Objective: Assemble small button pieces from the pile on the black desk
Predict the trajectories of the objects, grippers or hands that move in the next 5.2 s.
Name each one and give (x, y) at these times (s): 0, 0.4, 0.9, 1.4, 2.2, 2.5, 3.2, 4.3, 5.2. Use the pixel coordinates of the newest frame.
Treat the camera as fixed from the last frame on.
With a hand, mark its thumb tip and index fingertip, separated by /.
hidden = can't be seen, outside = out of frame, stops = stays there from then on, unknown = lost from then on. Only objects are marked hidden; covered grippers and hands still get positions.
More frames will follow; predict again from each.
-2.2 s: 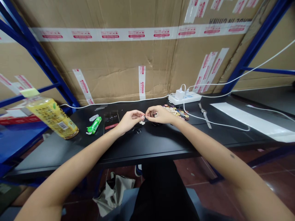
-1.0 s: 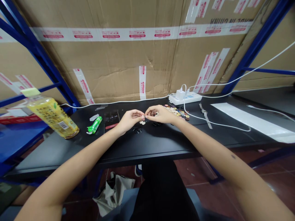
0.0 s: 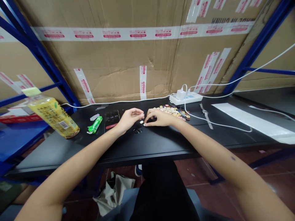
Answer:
small pinkish-white button: (142, 115) (142, 115) (142, 115) (143, 115) (143, 115) (144, 115) (145, 115) (137, 116) hidden
small white button: (145, 125) (146, 122) (147, 116) (147, 114) (146, 114) (145, 113) (146, 114) (152, 111) hidden
left hand: (145, 116)/(143, 113) (145, 116)/(143, 114) (146, 116)/(144, 114) (146, 116)/(144, 113) (146, 116)/(144, 114) (146, 115)/(144, 112) (146, 116)/(145, 115) (138, 112)/(140, 110) (139, 120)/(140, 120)
right hand: (146, 126)/(145, 124) (147, 124)/(147, 122) (147, 119)/(146, 117) (147, 116)/(144, 114) (146, 118)/(146, 114) (146, 115)/(145, 113) (148, 117)/(147, 115) (155, 111)/(151, 110) (149, 121)/(146, 120)

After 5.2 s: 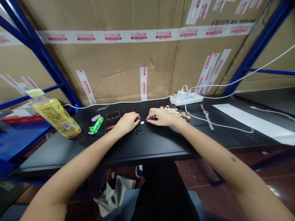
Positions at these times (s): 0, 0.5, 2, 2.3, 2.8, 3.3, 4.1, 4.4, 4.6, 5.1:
small round white button: (142, 123) (142, 123) (142, 123) (142, 123) (142, 123) (144, 123) (148, 111) stops
left hand: (140, 120)/(140, 121) (140, 120)/(143, 120) (145, 115)/(144, 114) (146, 116)/(144, 115) (143, 113)/(142, 112) (143, 113)/(142, 112) (143, 113)/(142, 112) (143, 113)/(142, 112) (143, 114)/(143, 113) (145, 115)/(144, 113)
right hand: (150, 122)/(147, 121) (149, 123)/(148, 125) (147, 115)/(146, 114) (146, 116)/(146, 115) (148, 113)/(147, 114) (145, 125)/(143, 124) (149, 115)/(149, 113) (149, 112)/(146, 109) stops

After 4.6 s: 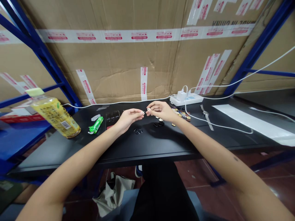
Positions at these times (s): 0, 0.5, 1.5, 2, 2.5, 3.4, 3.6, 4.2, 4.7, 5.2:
small round white button: (149, 109) (149, 110) (148, 111) (148, 112) (147, 115) (145, 115) (145, 114) (146, 115) (149, 113) hidden
left hand: (143, 114)/(143, 113) (145, 115)/(144, 113) (144, 113)/(145, 114) (144, 115)/(144, 114) (144, 115)/(144, 114) (146, 116)/(145, 115) (146, 116)/(145, 115) (147, 116)/(145, 116) (146, 117)/(145, 114) (139, 134)/(142, 129)
right hand: (148, 112)/(148, 109) (148, 111)/(148, 109) (148, 112)/(148, 109) (147, 113)/(147, 112) (147, 116)/(146, 115) (147, 117)/(145, 115) (147, 117)/(146, 114) (147, 117)/(146, 116) (150, 114)/(149, 113) (167, 110)/(165, 111)

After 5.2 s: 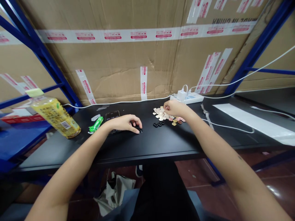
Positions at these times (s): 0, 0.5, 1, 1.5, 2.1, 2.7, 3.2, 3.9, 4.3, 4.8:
left hand: (139, 134)/(142, 129) (145, 125)/(145, 125) (146, 120)/(146, 117) (145, 116)/(145, 115) (145, 117)/(144, 114) stops
right hand: (167, 110)/(165, 111) (159, 112)/(157, 112) (156, 117)/(153, 117) (155, 125)/(152, 123) (155, 126)/(153, 124) (151, 118)/(151, 116) (151, 119)/(148, 119) (147, 122)/(145, 124) (148, 122)/(146, 123) (148, 116)/(146, 117)

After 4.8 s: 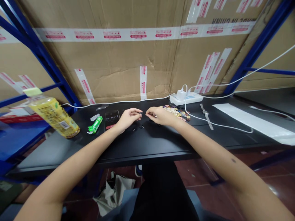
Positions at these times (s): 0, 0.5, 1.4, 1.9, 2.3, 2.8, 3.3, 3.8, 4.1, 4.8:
small black button: hidden hidden hidden (151, 120) (151, 119) (148, 116) (147, 115) (147, 117) stops
right hand: (148, 116)/(146, 117) (147, 116)/(146, 113) (147, 117)/(146, 116) (152, 113)/(148, 113) (152, 121)/(151, 120) (151, 118)/(147, 116) (150, 118)/(147, 116) (150, 119)/(147, 118) stops

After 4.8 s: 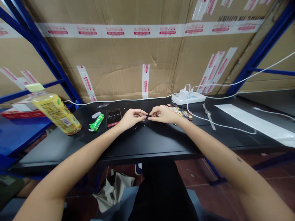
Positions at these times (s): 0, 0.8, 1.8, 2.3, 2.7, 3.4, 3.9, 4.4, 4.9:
right hand: (149, 120)/(149, 118) (149, 117)/(146, 113) (149, 116)/(149, 113) (149, 116)/(149, 112) (149, 116)/(149, 112) (149, 116)/(149, 112) (149, 116)/(149, 112) (149, 116)/(149, 113) (149, 113)/(148, 112)

